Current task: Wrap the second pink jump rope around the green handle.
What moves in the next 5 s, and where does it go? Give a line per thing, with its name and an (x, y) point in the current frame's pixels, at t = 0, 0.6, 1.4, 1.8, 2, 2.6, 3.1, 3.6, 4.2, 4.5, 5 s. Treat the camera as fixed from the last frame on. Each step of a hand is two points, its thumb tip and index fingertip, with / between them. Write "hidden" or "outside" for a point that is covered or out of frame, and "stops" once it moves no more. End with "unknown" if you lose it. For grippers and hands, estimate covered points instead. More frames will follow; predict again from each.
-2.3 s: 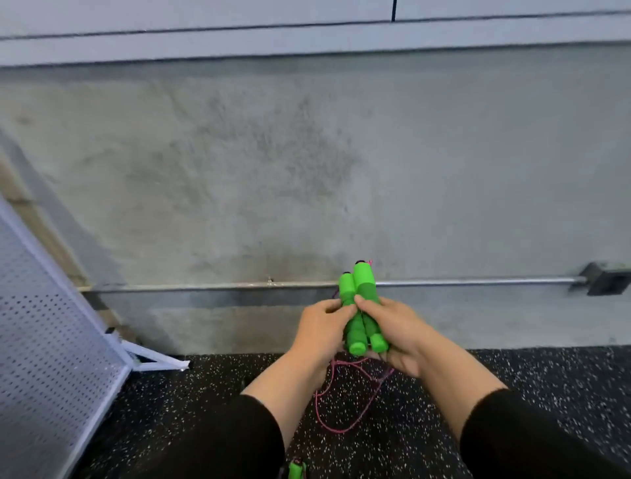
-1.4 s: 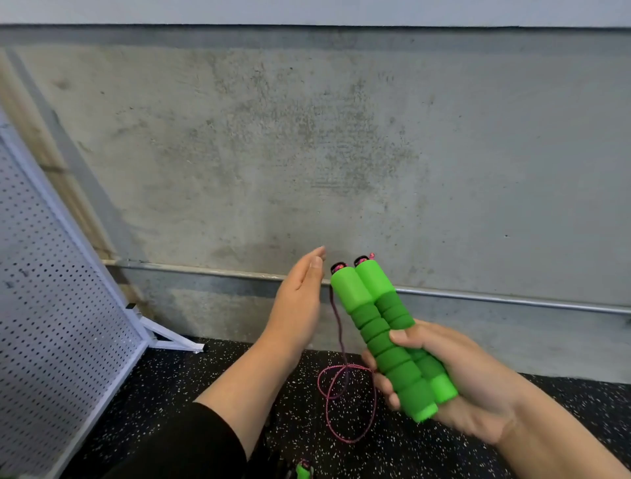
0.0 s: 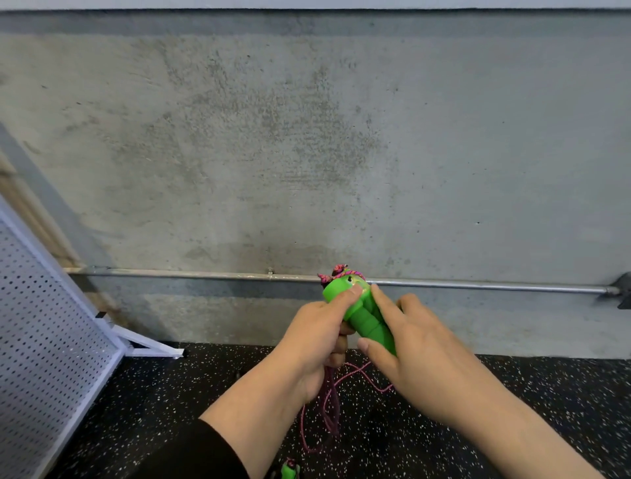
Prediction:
pink jump rope with green handles: (363, 314) (380, 315) (360, 303) (374, 308) (376, 296) (363, 302) (371, 297) (375, 288) (365, 293) (366, 277) (365, 291)
left hand: (361, 286)/(354, 312) (356, 273)/(350, 303) (349, 275)/(345, 302) (353, 277)/(343, 301) (355, 275)/(347, 296) (353, 276)/(349, 305) (355, 274)/(346, 301) (356, 268)/(379, 303) (355, 275)/(348, 303) (358, 273)/(359, 300) (360, 272)/(357, 305)
right hand: (355, 334)/(366, 273) (392, 303)/(364, 309) (358, 333)/(360, 281) (393, 301)/(360, 326) (400, 292)/(374, 302) (367, 346)/(370, 302) (399, 290)/(363, 314) (383, 321)/(395, 284) (408, 284)/(370, 312) (411, 281)/(386, 298) (377, 325)/(382, 277)

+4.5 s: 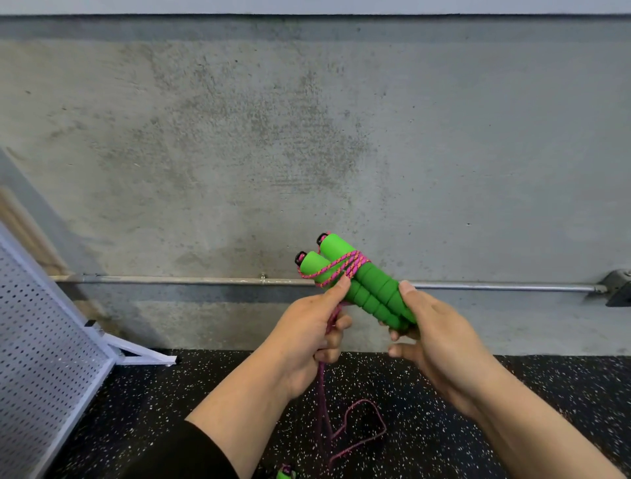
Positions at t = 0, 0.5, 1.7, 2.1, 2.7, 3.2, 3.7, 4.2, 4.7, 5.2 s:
pink jump rope with green handles: (357, 281) (356, 295) (351, 288) (349, 291) (360, 286) (353, 294) (352, 281) (346, 288) (355, 284) (363, 279)
left hand: (349, 277)/(350, 304) (351, 276)/(348, 309) (349, 272)/(350, 307) (350, 276)/(345, 308) (342, 271)/(365, 307) (355, 279)/(353, 310) (341, 266)/(369, 301) (352, 278)/(355, 309) (357, 287)/(353, 309) (357, 277)/(353, 299)
right hand: (401, 284)/(377, 301) (369, 329)/(372, 280) (369, 330)/(377, 283) (399, 278)/(358, 305) (376, 317)/(385, 274) (408, 278)/(365, 309) (391, 290)/(375, 286) (368, 326)/(369, 283) (396, 285)/(366, 304) (403, 290)/(383, 286)

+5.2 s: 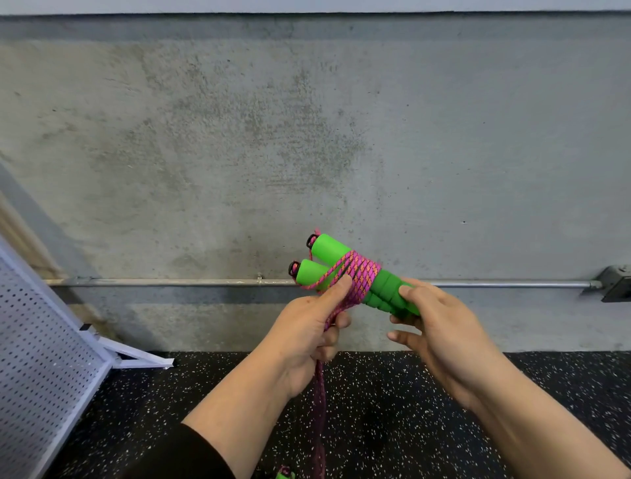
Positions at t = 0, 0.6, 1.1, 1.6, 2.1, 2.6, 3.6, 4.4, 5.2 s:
pink jump rope with green handles: (359, 278) (352, 294) (364, 298) (373, 287) (358, 299) (364, 298) (363, 301) (366, 290) (376, 294)
left hand: (352, 277)/(348, 299) (343, 270)/(342, 298) (352, 287)/(344, 304) (341, 269)/(353, 300) (348, 273)/(349, 303) (352, 274)/(347, 303) (345, 273)/(345, 308) (347, 276)/(341, 301) (359, 283)/(348, 305)
right hand: (398, 289)/(378, 286) (357, 341)/(361, 287) (367, 329)/(383, 293) (391, 288)/(377, 289) (358, 335)/(367, 296) (363, 331)/(374, 298) (369, 337)/(370, 294) (385, 299)/(374, 288) (369, 329)/(385, 289)

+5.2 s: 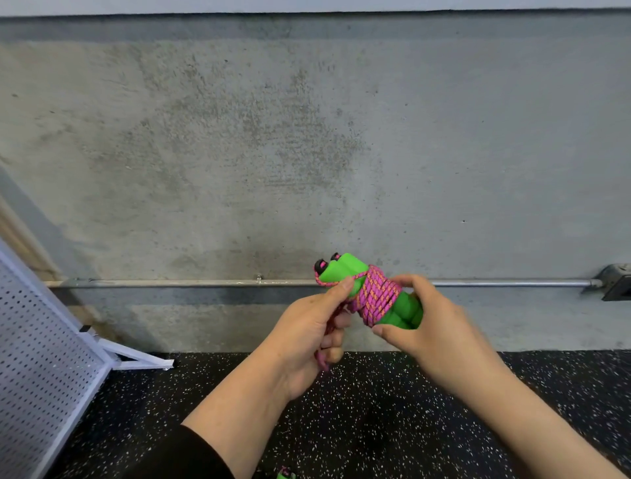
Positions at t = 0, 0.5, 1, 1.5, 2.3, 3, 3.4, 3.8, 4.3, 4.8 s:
pink jump rope with green handles: (375, 294) (387, 310) (397, 315) (391, 331) (392, 337) (393, 334) (390, 338) (388, 338) (384, 335) (377, 329)
left hand: (357, 283)/(347, 305) (366, 300)/(360, 314) (357, 335)/(370, 335) (365, 311)/(357, 316) (362, 300)/(365, 317) (354, 290)/(366, 264) (362, 299)/(379, 287) (369, 320)/(370, 317) (364, 317)/(364, 307) (358, 318)/(357, 316)
right hand: (368, 329)/(384, 289) (378, 302)/(395, 277) (373, 310)/(378, 297) (375, 316)/(382, 312) (372, 311)/(381, 318) (379, 302)/(388, 316) (378, 304)/(381, 318) (386, 302)/(386, 314) (369, 310)/(374, 311) (362, 318)/(367, 315)

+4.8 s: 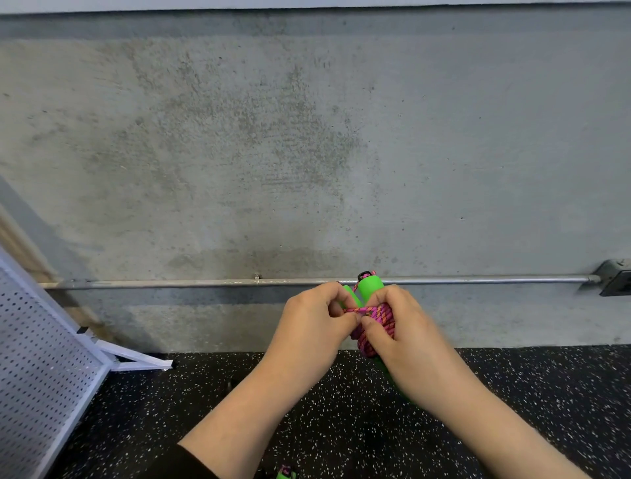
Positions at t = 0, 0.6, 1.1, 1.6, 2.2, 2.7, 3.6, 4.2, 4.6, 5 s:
pink jump rope with green handles: (376, 327) (379, 321) (365, 318) (371, 312) (317, 307) (189, 367) hidden hidden hidden hidden
left hand: (356, 316)/(355, 314) (363, 303)/(358, 305) (337, 295)/(340, 307) (358, 298)/(360, 302) (284, 269)/(309, 279) (194, 305)/(211, 306) unknown
right hand: (360, 317)/(365, 313) (359, 317)/(353, 306) (357, 335)/(356, 279) (356, 324)/(353, 276) (314, 300)/(321, 264) (203, 339)/(195, 327) unknown

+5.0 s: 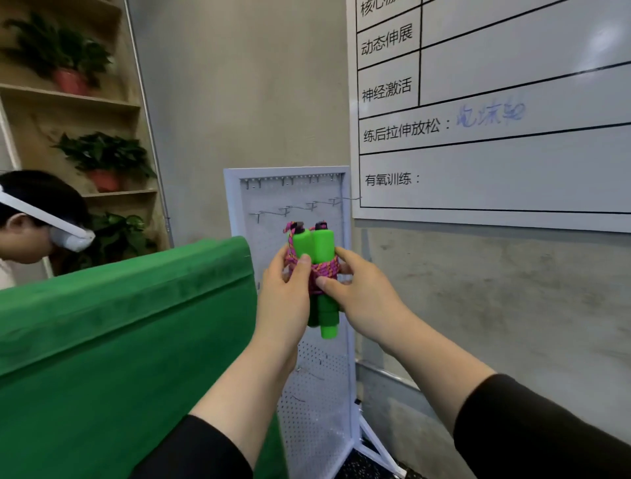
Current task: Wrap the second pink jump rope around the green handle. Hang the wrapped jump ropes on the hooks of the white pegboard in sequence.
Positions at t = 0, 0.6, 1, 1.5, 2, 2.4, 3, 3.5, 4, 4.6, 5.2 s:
pink jump rope with green handles: (315, 278) (297, 244) (288, 249) (270, 246) stops
bundled black jump rope: hidden hidden hidden hidden hidden outside outside outside outside (472, 403) (351, 277)
left hand: (306, 254)/(308, 243) (290, 231)/(278, 224) (285, 241)/(276, 229) (289, 268)/(268, 242) (380, 336)/(385, 337) outside outside outside outside (449, 391)/(455, 383) (334, 271)/(337, 261)
right hand: (316, 278)/(314, 255) (307, 238)/(301, 227) (297, 242)/(292, 238) (279, 246)/(282, 234) (394, 340)/(395, 330) outside outside outside outside (458, 402)/(471, 376) (350, 275)/(353, 260)

